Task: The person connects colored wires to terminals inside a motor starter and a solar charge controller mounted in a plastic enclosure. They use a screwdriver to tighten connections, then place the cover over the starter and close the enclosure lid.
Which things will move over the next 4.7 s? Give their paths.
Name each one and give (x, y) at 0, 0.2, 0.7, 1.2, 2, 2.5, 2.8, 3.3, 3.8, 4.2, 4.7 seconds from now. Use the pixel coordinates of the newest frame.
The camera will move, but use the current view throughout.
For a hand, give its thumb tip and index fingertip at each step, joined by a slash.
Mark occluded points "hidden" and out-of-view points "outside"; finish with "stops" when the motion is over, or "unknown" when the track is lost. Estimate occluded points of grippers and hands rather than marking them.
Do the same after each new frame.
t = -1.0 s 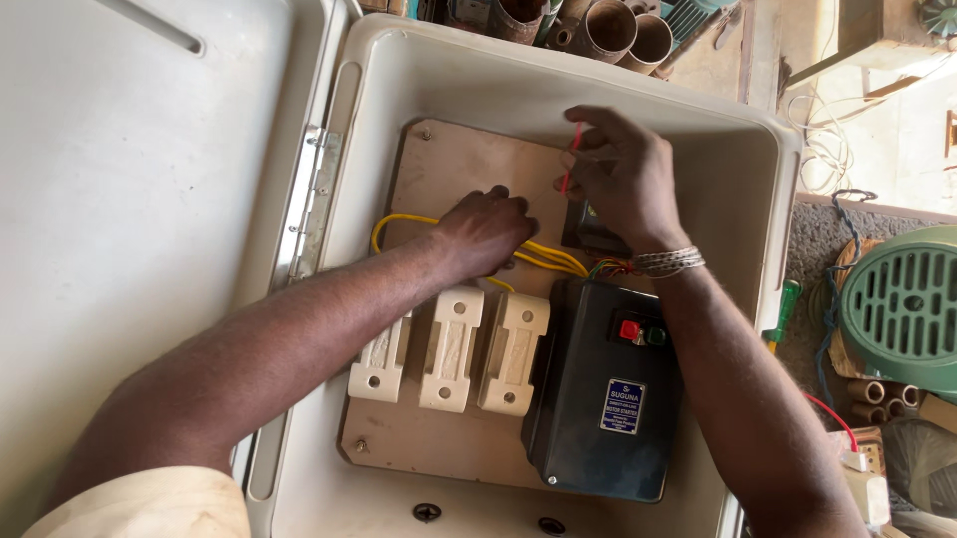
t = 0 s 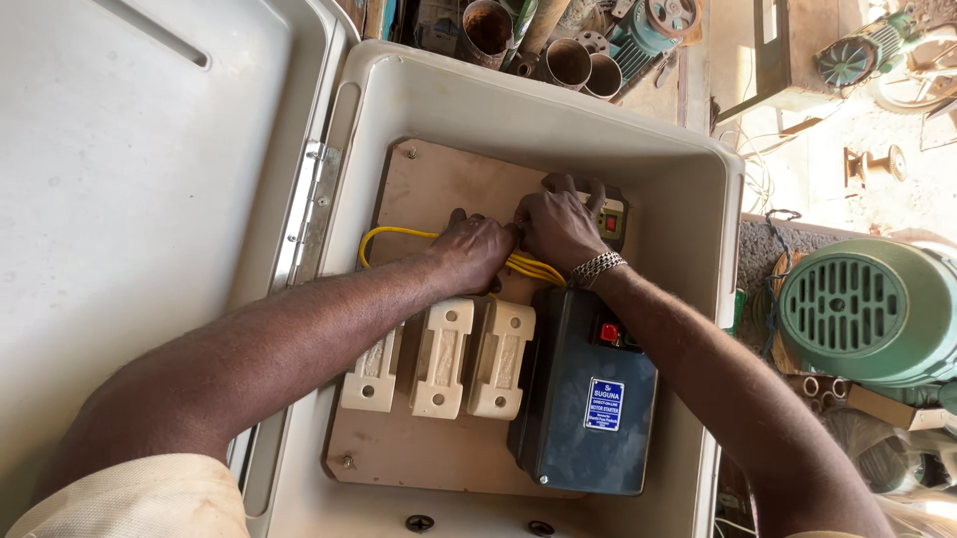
left hand: (496, 286)/(499, 249) (495, 278)/(490, 254) (492, 269)/(494, 252) (494, 271)/(500, 245) (511, 272)/(506, 253) (510, 261)/(505, 257) (501, 259)/(506, 258) (509, 257)/(504, 259) (503, 249)/(506, 246) (501, 257)/(489, 242) (510, 254)/(502, 250)
right hand: (525, 229)/(524, 220) (523, 237)/(524, 228) (533, 233)/(531, 229) (529, 234)/(527, 233) (531, 236)/(524, 235) (540, 253)/(527, 251) (535, 263)/(528, 260) (508, 274)/(528, 256) (512, 275)/(535, 263) (521, 272)/(531, 259) (538, 278)/(534, 258)

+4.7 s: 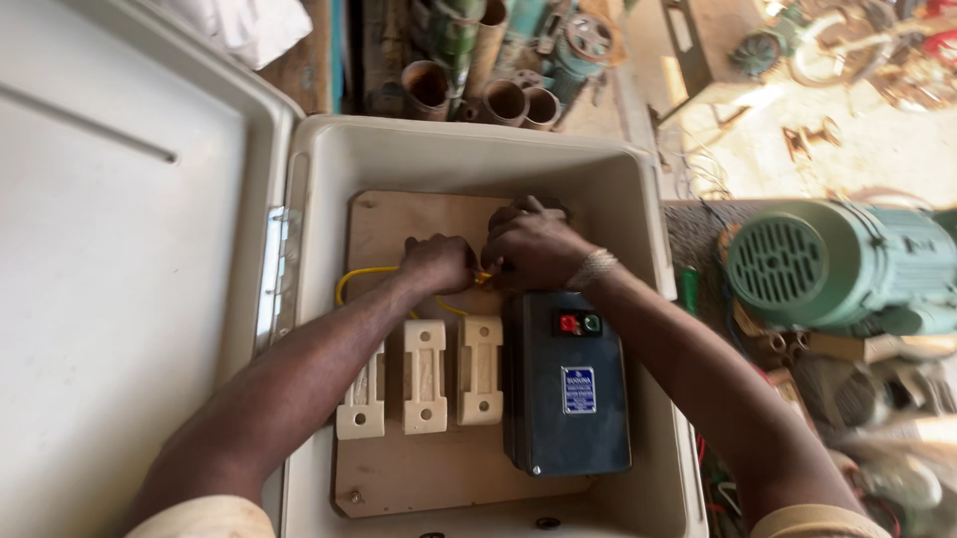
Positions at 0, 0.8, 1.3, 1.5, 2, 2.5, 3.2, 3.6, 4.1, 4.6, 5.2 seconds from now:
white plastic enclosure lid: (112, 269) (112, 269) outside outside (377, 304) (397, 313) (425, 331) (432, 322) (458, 325) (470, 349) (470, 339)
bundle of yellow wires: (481, 276) (453, 312) (453, 312) (453, 312) hidden hidden hidden hidden hidden hidden hidden
left hand: (474, 275)/(467, 274) (492, 284)/(508, 259) outside outside outside (546, 507)/(596, 486) (559, 522)/(610, 496) (548, 521)/(616, 484) (562, 524)/(627, 487) (567, 524)/(627, 491) (555, 517)/(599, 478)
right hand: (495, 285)/(487, 269) (638, 461)/(637, 437) (610, 494)/(635, 436) (603, 493)/(641, 430) (776, 271)/(703, 265) (684, 359)/(683, 373) (649, 193)/(628, 193) (620, 288)/(609, 277) (659, 258)/(638, 241) (635, 214)/(616, 216) (650, 232)/(622, 235)

